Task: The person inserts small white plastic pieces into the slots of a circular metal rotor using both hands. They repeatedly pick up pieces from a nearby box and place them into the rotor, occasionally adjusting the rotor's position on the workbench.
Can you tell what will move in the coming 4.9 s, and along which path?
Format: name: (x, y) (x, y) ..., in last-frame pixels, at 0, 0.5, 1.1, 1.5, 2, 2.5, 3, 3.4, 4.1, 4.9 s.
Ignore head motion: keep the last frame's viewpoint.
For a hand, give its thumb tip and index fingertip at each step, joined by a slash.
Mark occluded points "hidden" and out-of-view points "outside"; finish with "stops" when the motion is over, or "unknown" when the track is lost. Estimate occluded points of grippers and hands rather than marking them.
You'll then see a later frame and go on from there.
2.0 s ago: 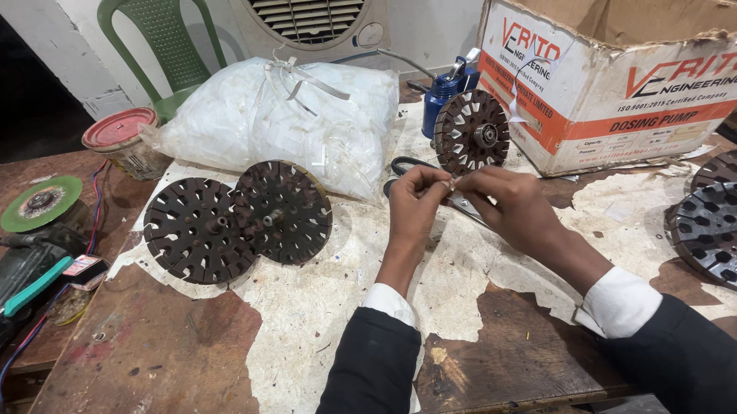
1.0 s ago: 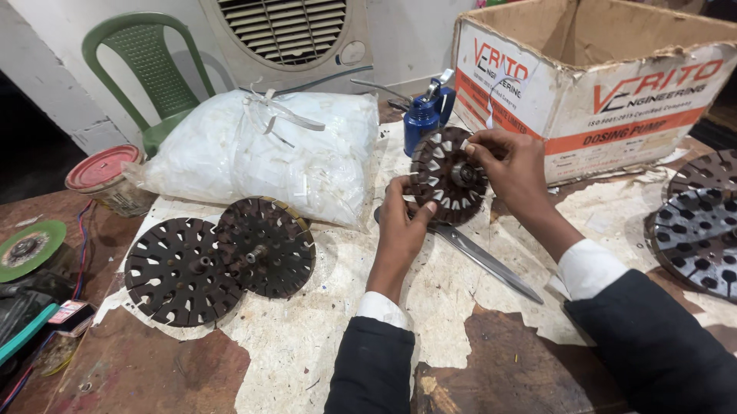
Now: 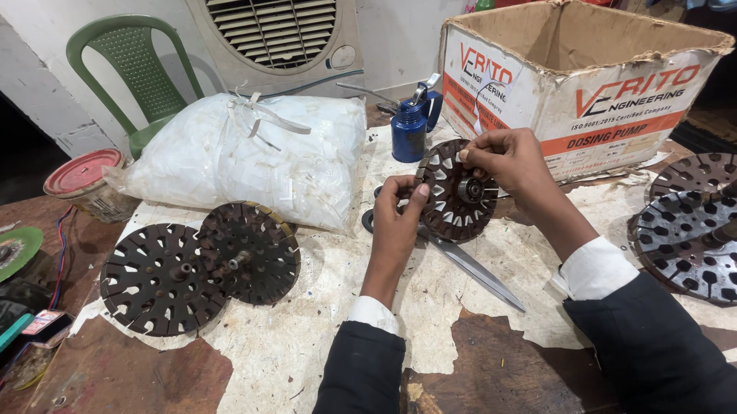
slotted metal rotor with white inserts: (458, 190) (439, 191) (423, 200) (438, 198) (439, 193) (441, 206) (434, 205) (441, 204) (429, 207) (454, 179)
black-handled scissors: (442, 244) (442, 244) (442, 244) (420, 257) (412, 259) stops
small white plastic piece: (463, 155) (440, 159) (423, 168) (426, 172) (437, 165) (437, 177) (429, 174) (436, 175) (424, 175) (449, 182)
left hand: (428, 186)/(424, 184) (418, 192)/(409, 188) (400, 201)/(391, 199) (404, 192)/(396, 186) (433, 165)/(406, 150) (437, 179)/(407, 164) (420, 173)/(401, 164) (434, 174)/(407, 165) (417, 172)/(398, 166) (448, 181)/(434, 158)
right hand: (464, 152)/(461, 156) (444, 155)/(446, 158) (424, 167)/(428, 159) (433, 192)/(433, 155) (445, 156)/(432, 152) (444, 177)/(435, 164) (435, 175)/(430, 162) (443, 173)/(437, 162) (429, 178)/(426, 163) (458, 186)/(478, 156)

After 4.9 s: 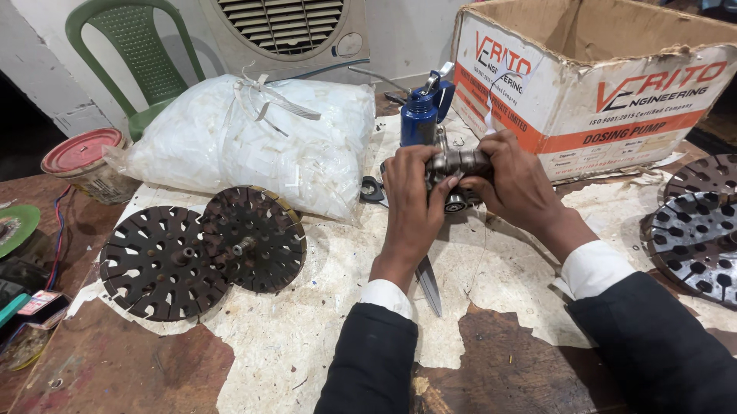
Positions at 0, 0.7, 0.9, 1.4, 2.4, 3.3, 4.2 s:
slotted metal rotor with white inserts: (459, 175) (443, 195) (459, 194) (473, 193) (459, 196) (467, 187) (472, 180)
small white plastic piece: (454, 176) (459, 194) (459, 194) (459, 194) (459, 194) hidden hidden
left hand: (453, 178)/(438, 152) (424, 214)/(424, 190) (435, 213)/(441, 191) (451, 216)/(458, 183) (441, 217)/(447, 192) (407, 164)/(408, 156) (440, 139)/(433, 125)
right hand: (463, 182)/(486, 150) (473, 203)/(472, 175) (486, 202)/(492, 178) (491, 204)/(495, 174) (479, 207)/(472, 178) (504, 125)/(488, 137) (571, 45)/(602, 19)

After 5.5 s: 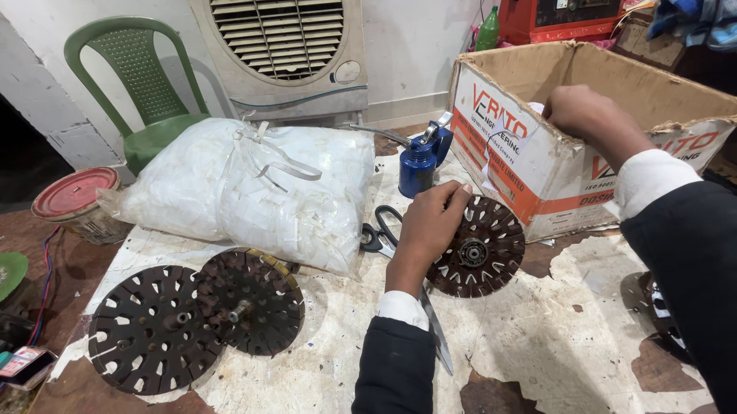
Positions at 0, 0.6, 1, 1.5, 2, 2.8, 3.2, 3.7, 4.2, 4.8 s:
small white plastic piece: hidden (568, 40) (448, 177) (455, 209) (457, 218) (453, 217) (459, 214) (489, 216) (477, 211) (472, 211)
left hand: (469, 184)/(464, 201) (465, 187)/(461, 197) (444, 201)/(447, 187) (445, 211)/(442, 203) (444, 212)/(446, 208) (441, 207)/(443, 201) (447, 213)/(455, 207) (441, 204)/(438, 200) (431, 205)/(446, 198) (428, 213)/(444, 204)
right hand: (530, 132)/(533, 118) (554, 57)/(558, 59) (461, 178)/(454, 191) (463, 219)/(453, 200) (472, 218)/(464, 209) (458, 235)/(460, 206) (469, 239)/(467, 218) (498, 217)/(498, 217) (483, 210)/(478, 213) (478, 210)/(481, 215)

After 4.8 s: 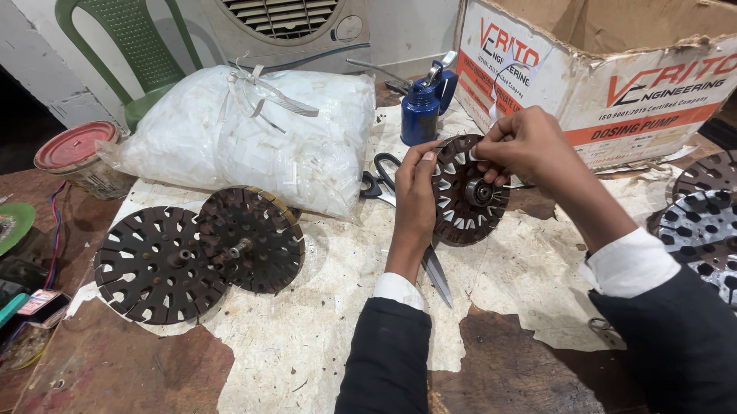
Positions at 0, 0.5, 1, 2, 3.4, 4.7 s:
small white plastic piece: (474, 154) (460, 159) (470, 158) (450, 159) stops
left hand: (430, 156)/(445, 147) (426, 157)/(444, 148) (418, 151)/(432, 132) (460, 171)/(430, 143) (455, 168)/(426, 147) (439, 153)/(429, 148)
right hand: (481, 152)/(484, 158) (467, 156)/(478, 158) (473, 177)/(459, 143) (458, 156)/(443, 142) (454, 157)/(444, 140) (461, 156)/(443, 143)

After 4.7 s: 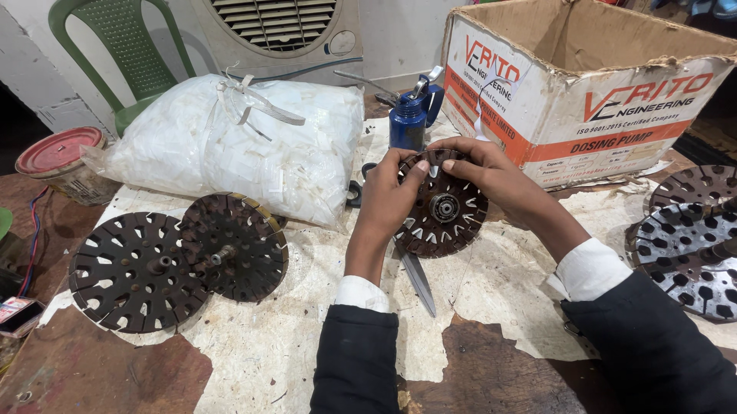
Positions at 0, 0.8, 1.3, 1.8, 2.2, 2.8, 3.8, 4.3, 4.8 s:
slotted metal rotor with white inserts: (441, 205) (440, 205) (443, 205) (441, 205) (442, 208) (443, 211) (429, 194) stops
small white plastic piece: hidden hidden hidden hidden hidden hidden hidden (560, 33) (437, 146)
left hand: (423, 162)/(414, 158) (411, 151)/(421, 170) (437, 173)/(416, 161) (434, 174)/(420, 169) (439, 179)/(426, 173) (429, 166)/(428, 161) (410, 156)/(407, 147) (409, 153)/(401, 137) (434, 151)/(425, 132)
right hand: (445, 166)/(427, 153) (447, 160)/(429, 153) (450, 160)/(430, 153) (448, 160)/(429, 154) (448, 161)/(430, 155) (601, 38)/(609, 15) (529, 88)/(528, 76) (572, 6)/(576, 9) (449, 150)/(444, 139)

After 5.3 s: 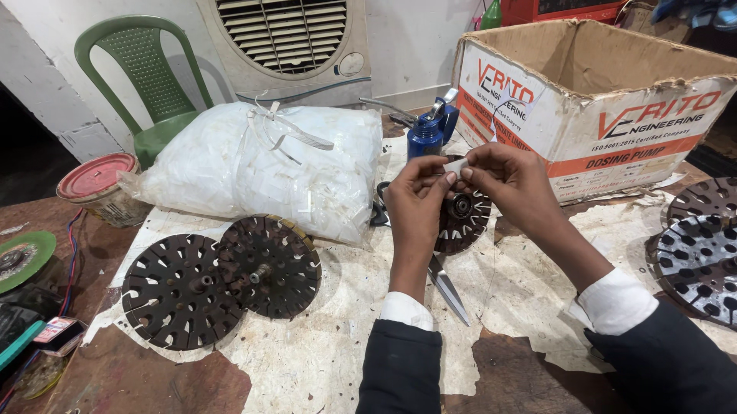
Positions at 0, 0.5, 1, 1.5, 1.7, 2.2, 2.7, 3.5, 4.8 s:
small white plastic piece: (456, 168) (451, 176) (456, 181) (454, 184) (458, 181) (465, 177) (454, 175) (448, 177) (441, 160)
left hand: (452, 172)/(449, 158) (442, 177)/(447, 176) (448, 178)/(452, 173) (443, 190)/(448, 181) (438, 185)/(452, 173) (417, 168)/(430, 169) (419, 172)/(431, 173) (417, 175)/(431, 176) (432, 165)/(425, 155)
right hand: (468, 171)/(464, 163) (467, 178)/(459, 178) (469, 178)/(463, 179) (465, 208)/(462, 192) (467, 197)/(465, 186) (467, 178)/(466, 178) (457, 174)/(460, 176) (452, 175)/(456, 179) (449, 170)/(445, 152)

